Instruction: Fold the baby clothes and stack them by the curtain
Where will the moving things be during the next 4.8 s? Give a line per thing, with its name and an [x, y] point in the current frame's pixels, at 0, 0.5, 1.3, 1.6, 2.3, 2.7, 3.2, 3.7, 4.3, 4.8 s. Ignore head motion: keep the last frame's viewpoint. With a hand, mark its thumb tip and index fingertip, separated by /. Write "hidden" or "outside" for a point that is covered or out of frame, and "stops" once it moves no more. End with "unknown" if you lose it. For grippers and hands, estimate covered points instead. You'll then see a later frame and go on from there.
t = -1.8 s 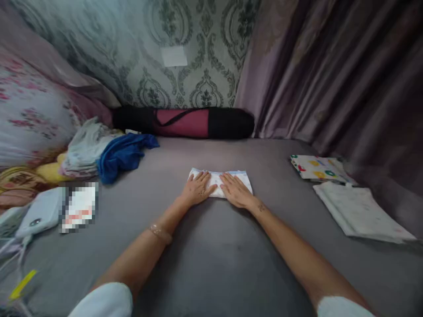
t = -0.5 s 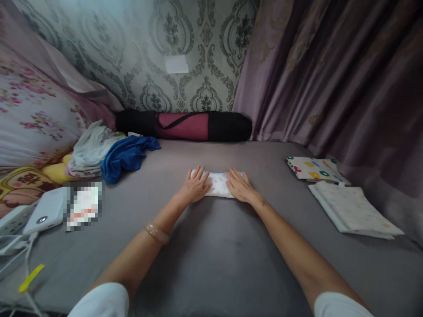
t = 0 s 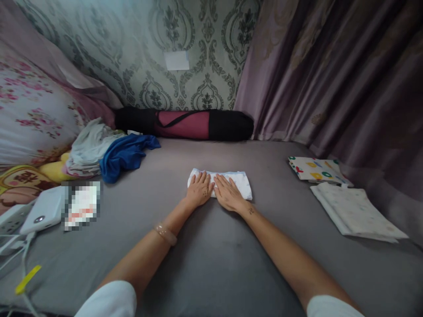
left hand: [213, 184]/[209, 176] [216, 184]/[212, 175] [209, 182]/[205, 173] [208, 179]/[204, 171] [217, 187]/[214, 178] [216, 187]/[216, 179] [220, 180]/[222, 178] [219, 180]/[219, 175] [223, 183]/[222, 177] [224, 190]/[225, 179]
right hand: [215, 188]/[214, 178] [230, 184]/[231, 174] [214, 185]/[212, 177] [219, 182]/[217, 172] [225, 185]/[226, 176] [220, 188]/[219, 177] [245, 175]/[247, 182] [240, 179]/[241, 182] [249, 177]/[247, 178] [226, 172]/[225, 169]

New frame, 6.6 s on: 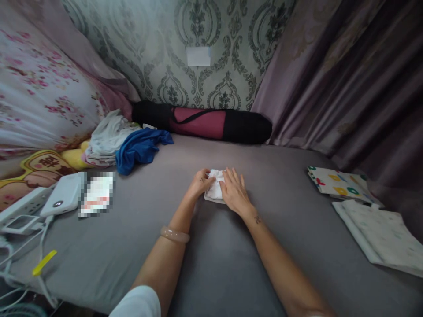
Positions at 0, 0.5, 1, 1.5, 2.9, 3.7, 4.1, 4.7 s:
white patterned baby garment: [219, 186] [219, 187] [219, 187] [219, 187] [222, 188] [218, 169] [232, 173] [230, 176]
left hand: [213, 178]/[211, 174] [212, 179]/[210, 175] [203, 171]/[204, 172] [201, 172]/[202, 173] [218, 185]/[215, 186] [218, 169]/[214, 163] [240, 182]/[236, 168] [219, 168]/[217, 172]
right hand: [222, 182]/[223, 172] [216, 187]/[219, 176] [217, 182]/[219, 173] [204, 184]/[212, 173] [240, 169]/[227, 173] [237, 164]/[228, 166] [241, 160]/[227, 164] [236, 174]/[231, 168]

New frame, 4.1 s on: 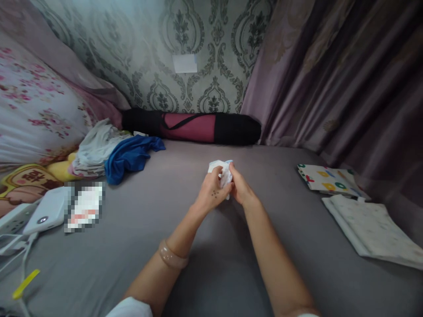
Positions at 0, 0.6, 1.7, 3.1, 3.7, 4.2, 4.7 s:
white patterned baby garment: [221, 176] [220, 179] [221, 183] [221, 183] [219, 182] [220, 190] [236, 192]
left hand: [230, 185]/[225, 170] [209, 172]/[208, 175] [207, 179]/[206, 177] [197, 177]/[199, 175] [212, 181]/[209, 178] [220, 180]/[226, 176] [233, 190]/[235, 180]
right hand: [229, 163]/[216, 167] [226, 176]/[222, 171] [216, 182]/[217, 172] [209, 176]/[209, 168] [215, 182]/[215, 174] [222, 185]/[218, 173] [247, 189]/[240, 190]

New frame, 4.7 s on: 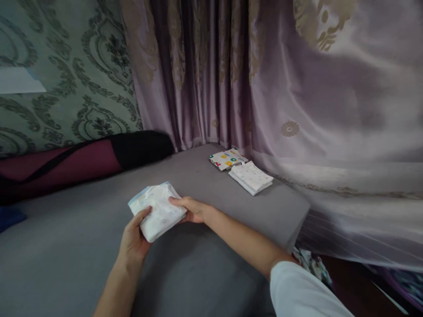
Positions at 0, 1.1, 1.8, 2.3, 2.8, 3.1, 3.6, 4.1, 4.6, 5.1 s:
white patterned baby garment: [157, 210] [231, 150] [227, 153] [227, 154] stops
left hand: [153, 210]/[154, 198] [137, 218]/[138, 208] [138, 219]/[137, 212] [139, 219]/[138, 212] [138, 219]/[140, 212] [139, 220]/[139, 212] [143, 212]/[136, 207] [148, 211]/[134, 208] [96, 230]/[99, 223] outside
right hand: [166, 200]/[165, 204] [235, 148]/[235, 147] [230, 152]/[232, 151] [232, 154]/[233, 151] [219, 149]/[221, 147] [217, 154]/[220, 151] [217, 154]/[221, 151] unknown

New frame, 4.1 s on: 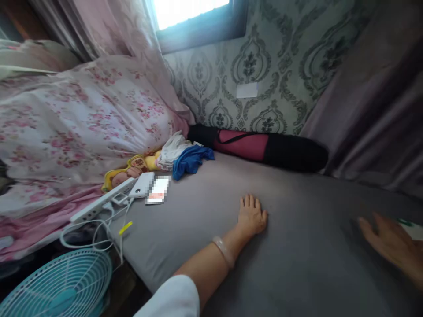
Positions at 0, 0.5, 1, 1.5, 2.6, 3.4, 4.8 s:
blue Pepsi baby T-shirt: [190, 159] [190, 159] [190, 159] hidden [252, 207] [292, 227] [266, 231]
left hand: [267, 211]/[257, 199] [236, 193]/[237, 190] [185, 171]/[179, 168] unknown

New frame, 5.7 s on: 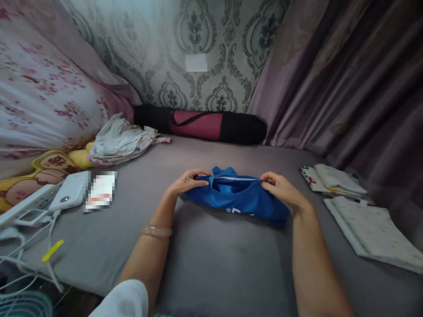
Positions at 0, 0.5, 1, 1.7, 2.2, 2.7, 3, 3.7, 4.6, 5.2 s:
blue Pepsi baby T-shirt: [234, 196] [235, 196] [239, 186] [241, 132] [232, 125] [244, 132] [239, 141] [233, 149] [239, 146] [242, 147]
left hand: [209, 183]/[211, 177] [211, 179]/[213, 179] [213, 159]/[212, 159] [197, 63]/[196, 62] [167, 6]/[179, 12] [184, 51]/[189, 55] [189, 66]/[190, 69] [209, 79]/[209, 83] [217, 71]/[214, 78] [204, 79]/[204, 81]
right hand: [260, 185]/[260, 183] [260, 183]/[258, 182] [272, 170]/[270, 171] [325, 61]/[310, 66] [372, 27]/[338, 38] [336, 53]/[315, 58] [313, 71]/[302, 76] [296, 82]/[290, 92] [307, 73]/[299, 83] [310, 75]/[306, 84]

